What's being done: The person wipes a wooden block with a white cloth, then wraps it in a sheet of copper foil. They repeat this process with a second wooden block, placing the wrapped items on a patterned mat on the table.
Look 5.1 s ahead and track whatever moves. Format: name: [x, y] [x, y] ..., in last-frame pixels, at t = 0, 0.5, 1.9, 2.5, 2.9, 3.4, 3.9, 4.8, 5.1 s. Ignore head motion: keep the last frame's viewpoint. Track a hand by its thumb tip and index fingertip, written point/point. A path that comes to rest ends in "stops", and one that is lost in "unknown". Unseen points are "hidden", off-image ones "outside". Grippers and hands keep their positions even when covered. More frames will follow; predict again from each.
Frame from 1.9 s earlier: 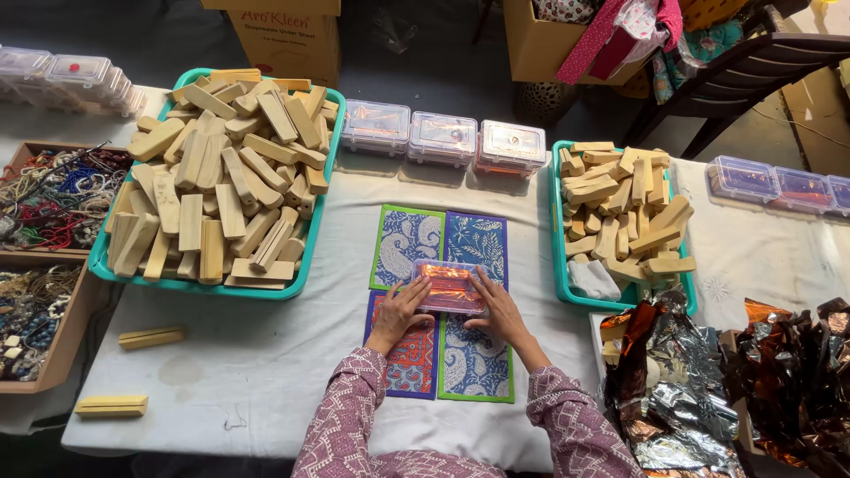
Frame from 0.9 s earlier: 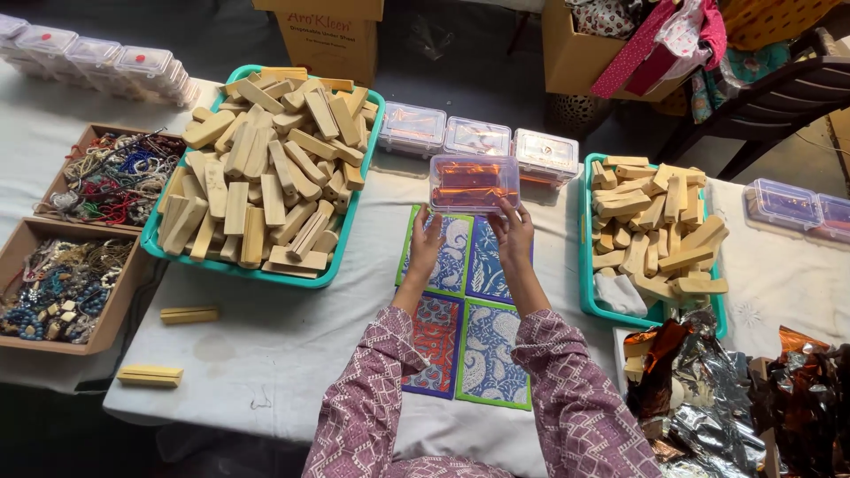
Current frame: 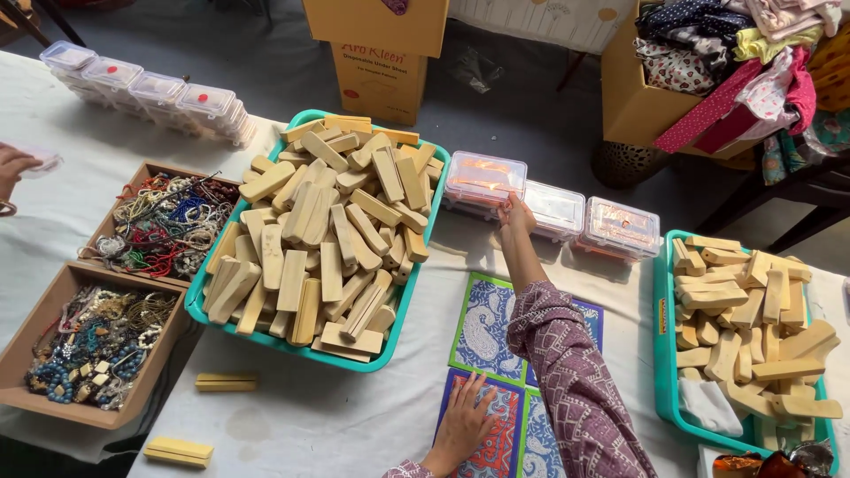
white cloth: [709, 408] [709, 408] [680, 390] [521, 416] [511, 413] [512, 415] [510, 412] [546, 402] [565, 409]
left hand: [498, 419]/[495, 388] [496, 421]/[493, 396] [510, 425]/[508, 409] [518, 395]/[523, 389] [504, 396]/[506, 392] [504, 401]/[507, 399] [503, 395]/[504, 394] [522, 379]/[528, 371] [556, 382]/[546, 366]
right hand: [513, 191]/[513, 196] [504, 192]/[508, 208] [674, 397]/[696, 386] [537, 434]/[531, 419] [685, 328]/[690, 292] [675, 304]/[672, 291] [657, 339]/[680, 324] [586, 384]/[542, 365] [584, 392]/[556, 371]

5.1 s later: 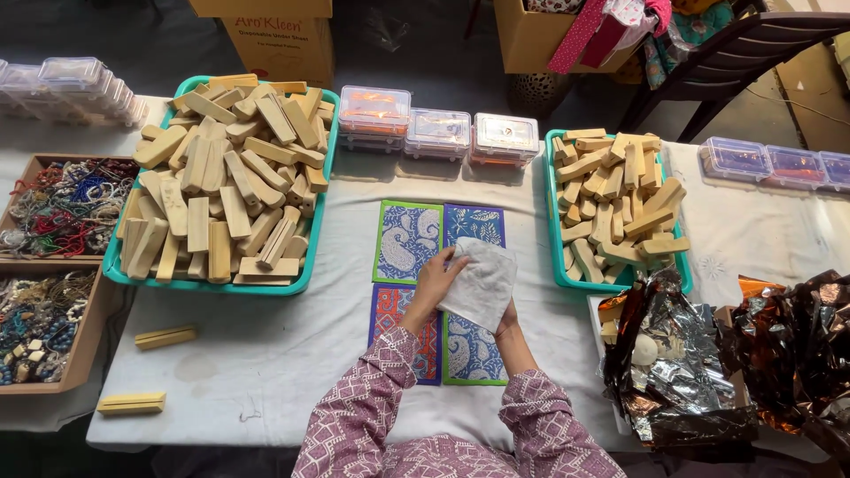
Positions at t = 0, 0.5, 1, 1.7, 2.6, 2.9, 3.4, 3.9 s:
white cloth: [479, 283] [501, 287] [457, 272] [481, 258] [490, 263] [454, 287] [481, 266] [449, 290]
pale wooden block: hidden [433, 265] [455, 293] [472, 289] [475, 296] [440, 267] [461, 291] [422, 276]
left hand: [470, 264]/[462, 256] [435, 280]/[425, 269] [460, 306]/[440, 274] [468, 310]/[469, 285] [470, 313]/[470, 290] [458, 296]/[417, 256] [451, 297]/[444, 292] [452, 297]/[403, 260]
right hand: [499, 272]/[475, 262] [519, 276]/[497, 267] [464, 265]/[456, 258] [484, 250]/[479, 246] [491, 257]/[486, 253] [460, 275]/[452, 271] [485, 261]/[481, 256] [451, 278]/[443, 274]

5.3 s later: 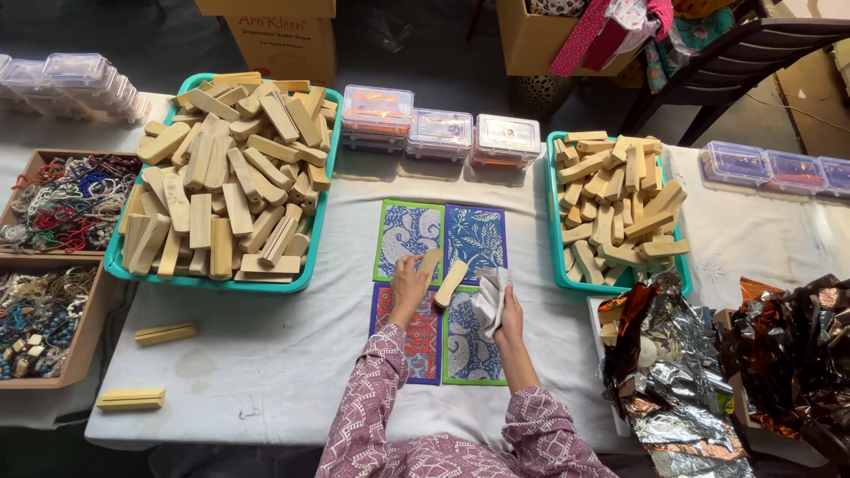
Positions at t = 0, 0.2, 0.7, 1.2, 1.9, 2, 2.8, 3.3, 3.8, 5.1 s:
white cloth: [490, 299] [496, 300] [470, 280] [450, 290] [462, 286] [457, 288] [460, 285] [489, 268] [456, 278] [490, 268]
pale wooden block: [450, 281] [455, 274] [463, 297] [432, 274] [459, 267] [447, 264] [454, 260] [477, 289] [437, 269] [476, 291]
left hand: [429, 269]/[424, 257] [457, 297]/[450, 273] [467, 316]/[463, 283] [454, 293]/[411, 257] [462, 303]/[440, 272] [454, 299]/[418, 262] [461, 296]/[423, 259] [460, 300]/[462, 286] [455, 294]/[424, 251] [457, 296]/[456, 292]
right hand: [511, 285]/[494, 280] [518, 290]/[495, 282] [485, 272]/[475, 269] [448, 284]/[442, 282] [470, 274]/[472, 265] [458, 282]/[454, 272] [463, 276]/[457, 269] [495, 256]/[490, 254] [460, 272]/[453, 269] [496, 260]/[486, 260]

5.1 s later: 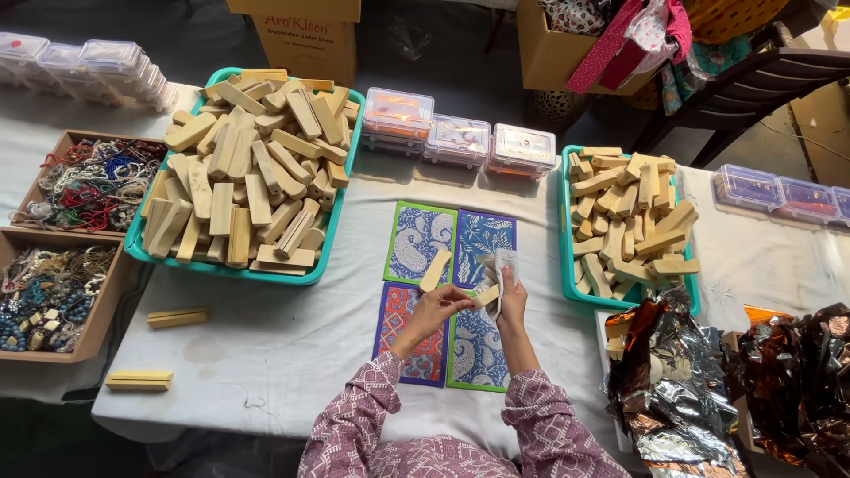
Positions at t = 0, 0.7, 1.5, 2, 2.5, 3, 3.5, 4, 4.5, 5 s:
white cloth: [501, 275] [476, 293] [642, 244] [597, 268] stops
pale wooden block: [434, 270] [434, 270] [434, 270] [434, 270] [433, 275] [437, 268] [456, 273] stops
pale wooden block: [486, 296] [455, 287] [469, 286] [469, 286] [472, 290] [495, 275] [467, 279] [467, 278] [461, 267] [458, 283]
left hand: [467, 300]/[466, 296] [448, 290]/[433, 265] [426, 298]/[428, 295] [422, 291]/[420, 286] [430, 292]/[427, 275] [432, 285]/[432, 270] [455, 289]/[450, 272] [465, 296]/[450, 273] [450, 284]/[437, 254] [440, 287]/[450, 257]
right hand: [507, 267]/[497, 266] [484, 282]/[474, 284] [626, 253]/[655, 243] [523, 279]/[516, 253] [473, 300]/[478, 284] [492, 266]/[496, 265] [467, 268]/[459, 264] [466, 268]/[459, 268] [469, 274]/[476, 253] [468, 287]/[466, 265]

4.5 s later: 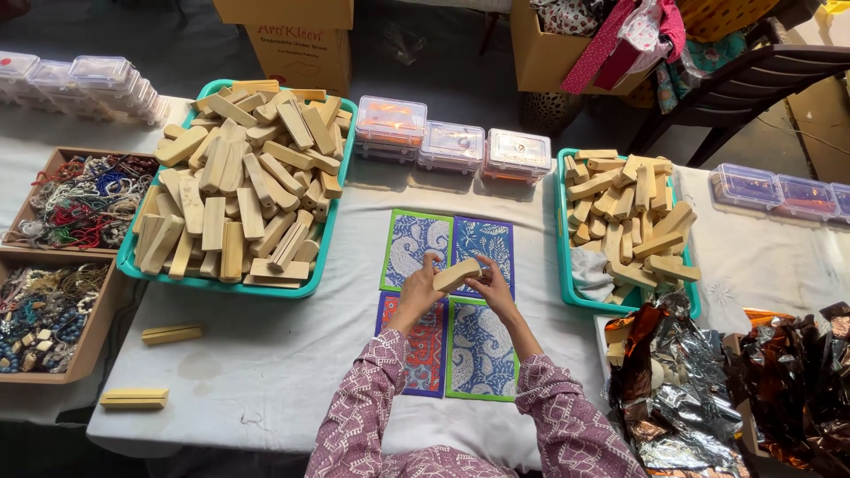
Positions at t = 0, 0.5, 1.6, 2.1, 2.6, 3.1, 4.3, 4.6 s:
copper and silver foil sheet: hidden hidden hidden [684, 326] [663, 317] [679, 326] [510, 298] [475, 314]
left hand: [447, 288]/[434, 258] [438, 291]/[447, 261] [441, 291]/[448, 263] [441, 295]/[420, 269] [439, 303]/[425, 276] [439, 304]/[425, 279] [489, 293]/[478, 260] [462, 279]/[465, 271]
right hand: [466, 278]/[473, 256] [466, 291]/[463, 269] [470, 292]/[472, 270] [705, 341]/[726, 338] [644, 331]/[658, 327] [684, 330]/[699, 335] [458, 317]/[458, 302] [481, 286]/[504, 254]

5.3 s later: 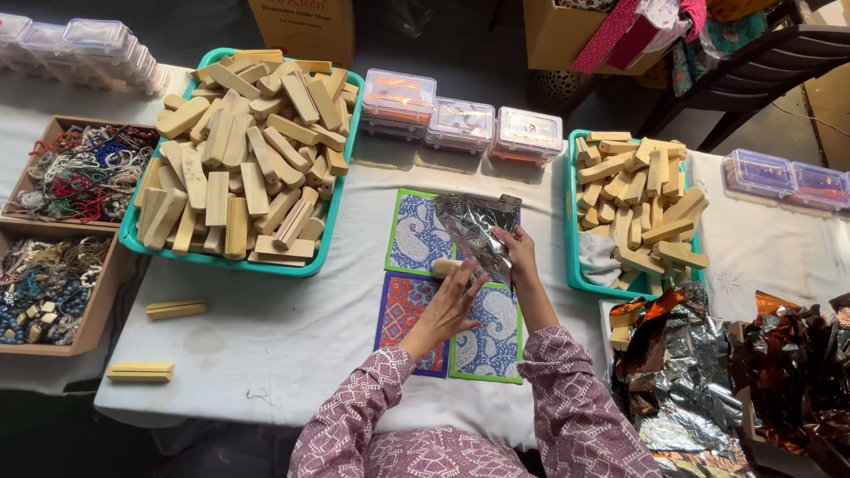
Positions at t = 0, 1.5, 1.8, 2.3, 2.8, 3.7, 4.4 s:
pale wooden block: [448, 268] [485, 262] [510, 247] [453, 284] [449, 288] stops
pale wooden block: hidden [495, 258] [519, 246] [458, 275] [451, 279] [458, 277] [451, 283]
copper and silver foil sheet: [479, 231] [431, 197] [448, 251] [451, 247] [466, 240] [465, 252] [449, 248]
left hand: [479, 328]/[488, 276] [435, 251]/[443, 229] [461, 310]/[450, 277] [443, 289]/[424, 255] [435, 294]/[432, 271] [431, 301]/[425, 289] [437, 303]/[430, 270]
right hand: [495, 229]/[498, 224] [491, 276]/[505, 260] [515, 264]/[527, 252] [466, 284]/[465, 271] [453, 295]/[456, 276] [458, 298]/[466, 273] [460, 302]/[455, 272]

